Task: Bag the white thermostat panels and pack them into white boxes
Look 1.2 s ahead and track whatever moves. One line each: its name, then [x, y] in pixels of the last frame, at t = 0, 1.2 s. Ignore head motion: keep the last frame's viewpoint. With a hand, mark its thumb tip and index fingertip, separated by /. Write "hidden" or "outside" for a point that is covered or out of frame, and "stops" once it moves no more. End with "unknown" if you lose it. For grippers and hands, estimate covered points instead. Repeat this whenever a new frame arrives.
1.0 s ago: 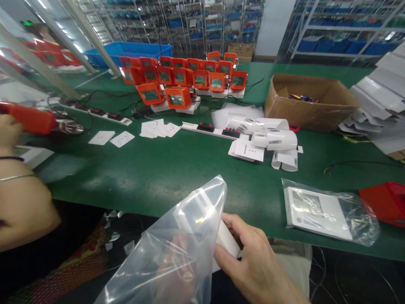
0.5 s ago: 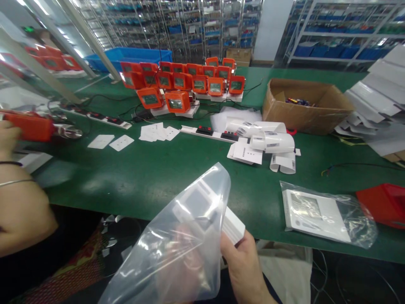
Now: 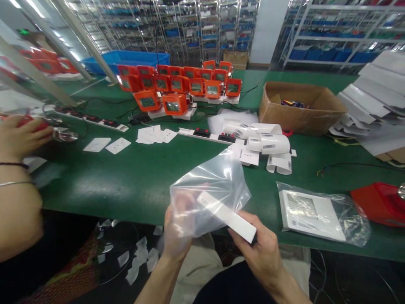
left hand: [193, 195]/[200, 200] [226, 201]/[225, 203]

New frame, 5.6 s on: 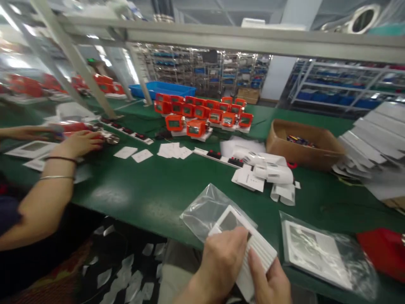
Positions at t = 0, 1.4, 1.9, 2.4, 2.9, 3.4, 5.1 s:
white thermostat panel: [244, 249] [233, 228] [244, 236] [242, 218] [287, 222] [326, 247] [310, 252]
clear plastic bag: [210, 213] [213, 206] [221, 210] [239, 221] [284, 213] [335, 247] [315, 250]
white thermostat panel in clear bag: [320, 255] [320, 255] [320, 255] [320, 255] [320, 255] [320, 255] [317, 226]
left hand: [243, 237]/[247, 240] [245, 230]/[243, 236] [242, 214]/[236, 218] [233, 199]/[229, 204] [291, 220]/[283, 228] [285, 228]/[282, 219] unknown
right hand: [256, 250]/[253, 244] [242, 261]/[254, 223] [260, 243]/[252, 225] [248, 216]/[248, 215] [272, 229]/[267, 218] [365, 255]/[356, 248] [323, 265]/[342, 254]

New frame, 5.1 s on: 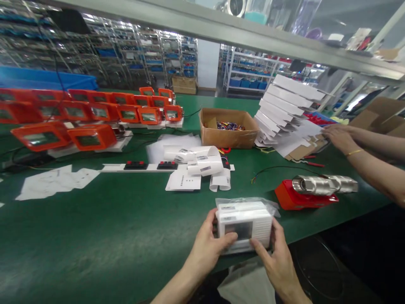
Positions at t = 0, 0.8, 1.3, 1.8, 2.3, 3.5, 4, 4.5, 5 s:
white thermostat panel: [245, 231] [237, 238] [237, 237] [227, 242] [206, 242] [201, 220] stops
clear plastic bag: [247, 228] [239, 236] [238, 235] [227, 240] [207, 238] [204, 216] stops
white thermostat panel in clear bag: [244, 208] [234, 222] [233, 221] [221, 217] hidden hidden hidden hidden hidden
curled barcode label sheet: [208, 165] [208, 165] [208, 165] [208, 165] [208, 165] [210, 156] [209, 154] [208, 151] [205, 154]
right hand: [254, 238]/[266, 217] [243, 247]/[249, 229] [242, 247]/[247, 234] [239, 248]/[242, 231] [226, 237]/[228, 231] [219, 158]/[220, 161] [217, 147]/[217, 153] [215, 153]/[214, 154] [218, 155]/[217, 150]

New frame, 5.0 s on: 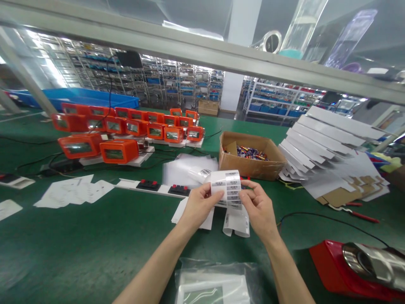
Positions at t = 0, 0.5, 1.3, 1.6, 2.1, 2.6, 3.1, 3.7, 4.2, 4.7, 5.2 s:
small barcode sticker: hidden hidden [230, 193] [231, 196] [197, 224] [187, 221] [188, 222] [191, 220] [191, 223] [189, 216] [195, 228]
left hand: [226, 193]/[226, 188] [228, 196]/[228, 189] [228, 196]/[230, 193] [229, 194]/[230, 191] [223, 190]/[226, 195] [217, 186]/[223, 187] [221, 189]/[217, 187] [219, 189]/[215, 188] [221, 190]/[216, 189] [211, 184]/[205, 185] [227, 199]/[224, 190]
right hand: [241, 192]/[240, 184] [238, 197]/[237, 190] [235, 201]/[235, 196] [237, 201]/[236, 200] [206, 223]/[211, 222] [234, 205]/[236, 205] [235, 199]/[235, 198] [232, 205]/[233, 199] [234, 200]/[234, 198] [230, 211]/[229, 202] [239, 202]/[240, 200]

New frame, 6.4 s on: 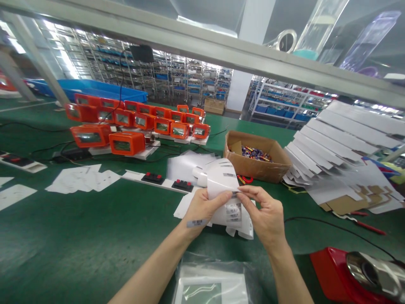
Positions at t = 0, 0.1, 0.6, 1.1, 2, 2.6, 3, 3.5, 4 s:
curled barcode label sheet: [224, 190] [224, 190] [225, 191] [223, 193] [214, 190] [211, 202] stops
small barcode sticker: [195, 223] [195, 224] [196, 224] [197, 220] [173, 249] hidden hidden hidden hidden
small barcode sticker: [233, 195] [233, 195] [235, 196] [274, 175] [352, 207] hidden [364, 211] [251, 229] [250, 234]
left hand: [233, 194]/[234, 191] [233, 194]/[234, 192] [234, 195]/[234, 189] [227, 188]/[226, 193] [215, 192]/[198, 164] unknown
right hand: [240, 196]/[239, 191] [241, 197]/[240, 193] [242, 199]/[241, 189] [286, 183]/[284, 179] outside unknown

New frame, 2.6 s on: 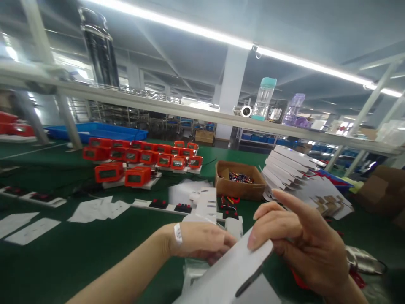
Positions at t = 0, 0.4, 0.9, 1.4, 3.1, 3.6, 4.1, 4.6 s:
white thermostat panel: [196, 274] hidden hidden hidden outside [212, 303] [151, 290] [146, 284]
clear plastic bag: [195, 270] hidden hidden hidden [214, 302] [212, 298] [152, 285] [147, 280]
white thermostat panel in clear bag: hidden hidden hidden hidden [206, 263] [206, 263] [206, 263] [206, 285]
small barcode sticker: [178, 234] [165, 262] [169, 277] [168, 282] outside outside hidden hidden
small barcode sticker: [268, 195] [255, 191] [223, 203] [222, 203] [129, 255] [133, 257] [133, 263] [133, 271]
white cardboard box: [231, 274] [215, 243] [214, 242] [216, 247] [125, 294] [129, 286] [126, 296] outside
left hand: [227, 231]/[243, 250] [214, 216]/[207, 209] [214, 218]/[204, 208] [214, 221]/[203, 211] [123, 282]/[107, 262] [129, 273]/[113, 257] unknown
right hand: [270, 243]/[279, 191] [262, 201]/[258, 202] [229, 198]/[228, 205] [230, 196]/[230, 205] outside/[233, 288] outside/[233, 287] outside/[172, 267] outside/[227, 264]

